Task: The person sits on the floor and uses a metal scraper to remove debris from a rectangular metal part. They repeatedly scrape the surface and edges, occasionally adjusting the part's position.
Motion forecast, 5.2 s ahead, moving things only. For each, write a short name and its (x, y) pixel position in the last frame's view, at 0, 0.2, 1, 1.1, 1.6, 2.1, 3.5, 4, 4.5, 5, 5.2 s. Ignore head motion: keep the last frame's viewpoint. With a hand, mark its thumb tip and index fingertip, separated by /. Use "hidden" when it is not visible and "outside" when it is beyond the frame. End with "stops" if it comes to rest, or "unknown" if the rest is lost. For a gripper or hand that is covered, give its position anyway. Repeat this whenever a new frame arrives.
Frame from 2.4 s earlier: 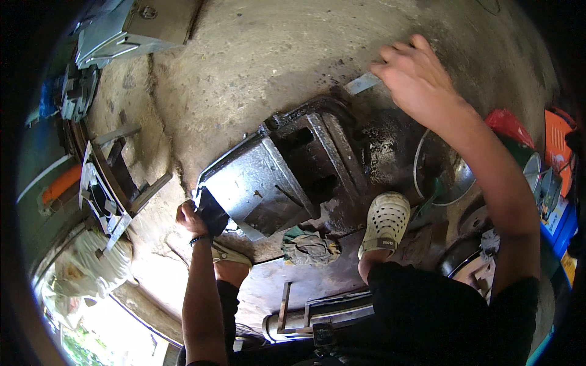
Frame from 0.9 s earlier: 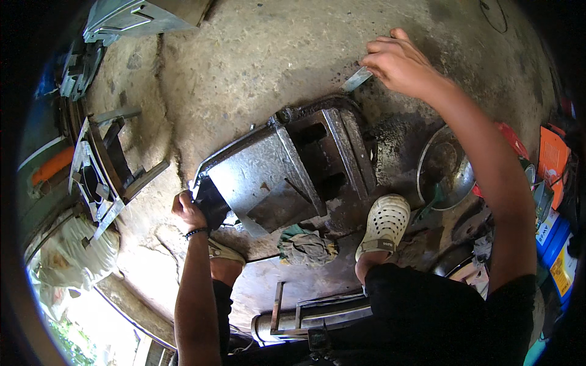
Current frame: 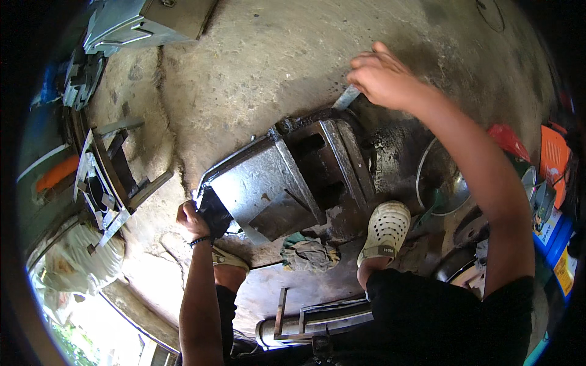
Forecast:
flat metal scraper: (351, 94) (345, 97) (341, 95) (337, 99) (332, 99) (348, 83) (355, 103) (331, 100) (326, 107) (327, 96) (329, 95)
right hand: (362, 83)/(356, 84) (359, 89)/(357, 90) (352, 78)/(342, 85) (346, 82)/(338, 88) (335, 85)/(329, 82) (356, 73)/(351, 75) (374, 104)/(361, 92) (342, 89)/(340, 86) (332, 94)/(338, 90) (334, 87)/(329, 89) (340, 90)/(332, 91)

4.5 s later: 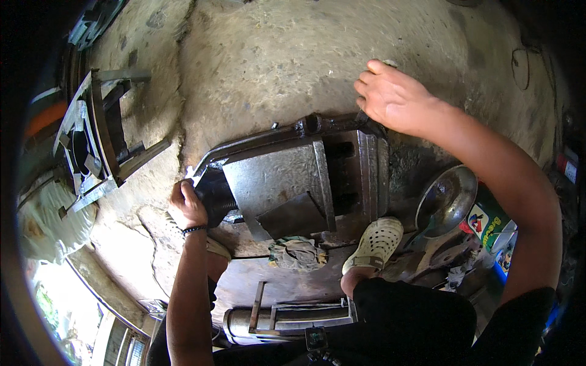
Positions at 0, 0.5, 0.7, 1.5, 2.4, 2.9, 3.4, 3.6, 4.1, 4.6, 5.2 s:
flat metal scraper: (363, 116) (365, 105) (366, 105) (359, 114) (361, 108) (357, 93) (352, 117) (350, 112) (346, 117) (346, 104) (378, 71)
right hand: (373, 106)/(379, 104) (375, 99)/(369, 99) (379, 103)/(371, 102) (376, 105)/(373, 99) (371, 98)/(360, 102) (378, 85)/(358, 85) (369, 109)/(363, 103) (356, 105)/(359, 102) (351, 105)/(352, 104) (364, 96)/(348, 98) (358, 110)/(357, 104)

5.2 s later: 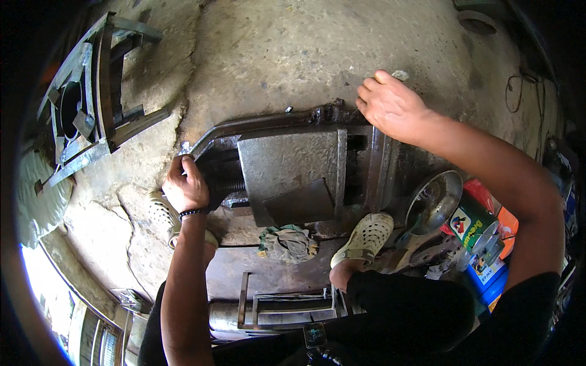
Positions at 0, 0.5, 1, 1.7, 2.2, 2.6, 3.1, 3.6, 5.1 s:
flat metal scraper: (399, 76) (395, 68) (359, 108) (354, 107) (374, 62) (367, 107) (361, 115) (372, 107) (365, 115)
right hand: (374, 108)/(373, 102) (367, 106)/(367, 103) (363, 103)/(356, 100) (369, 100)/(361, 95) (357, 104)/(348, 102) (377, 109)/(366, 100) (385, 115)/(378, 111) (387, 108)/(379, 99) (375, 122)/(367, 111)

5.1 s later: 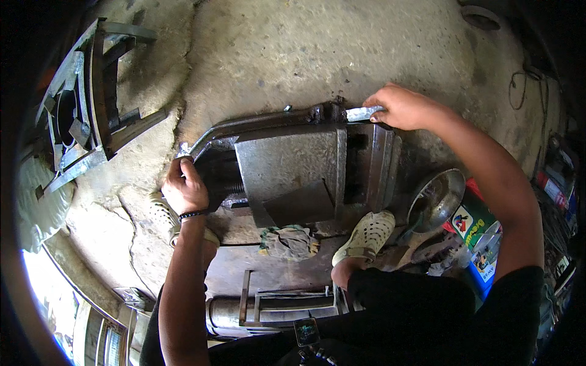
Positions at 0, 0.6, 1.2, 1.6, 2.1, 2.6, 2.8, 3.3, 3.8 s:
flat metal scraper: (366, 113) (373, 105) (366, 114) (377, 83) (400, 119) (391, 115) (390, 116) (382, 115) (369, 113)
right hand: (376, 120)/(368, 108) (391, 112)/(376, 98) (380, 119)/(364, 108) (384, 102)/(377, 83) (421, 124)/(406, 111) (410, 117)/(397, 108) (410, 120)/(397, 110) (401, 121)/(388, 110) (393, 119)/(382, 108)

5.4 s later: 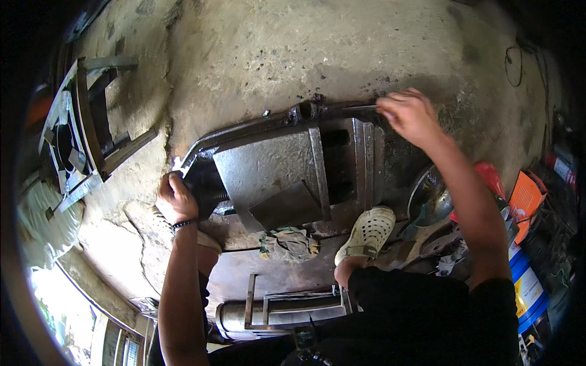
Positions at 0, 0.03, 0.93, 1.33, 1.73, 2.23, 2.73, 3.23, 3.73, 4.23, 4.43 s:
flat metal scraper: (369, 108) (362, 107) (351, 97) (343, 98) (335, 95) (335, 82) (340, 98) (310, 97) (299, 100) (317, 116) (310, 118)
right hand: (383, 108)/(382, 104) (379, 108)/(378, 104) (366, 96)/(369, 93) (359, 93)/(364, 92) (352, 90)/(354, 89) (355, 81)/(356, 79) (353, 80)/(353, 80) (331, 84)/(328, 84) (313, 83)/(311, 86) (341, 108)/(339, 107) (343, 108)/(322, 110)

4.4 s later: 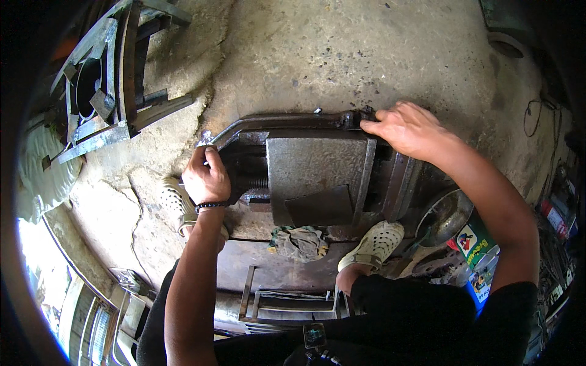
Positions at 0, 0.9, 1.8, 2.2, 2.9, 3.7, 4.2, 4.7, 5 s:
flat metal scraper: (357, 129) (359, 112) (355, 118) (354, 127) (351, 123) (356, 114) (267, 101) (250, 119) (349, 116)
right hand: (391, 128)/(369, 124) (379, 116)/(374, 115) (379, 119)/(372, 117) (383, 119)/(370, 118) (379, 121)/(365, 117) (382, 114)/(368, 111) (292, 97)/(274, 92) (286, 119)/(274, 119) (380, 118)/(359, 113)

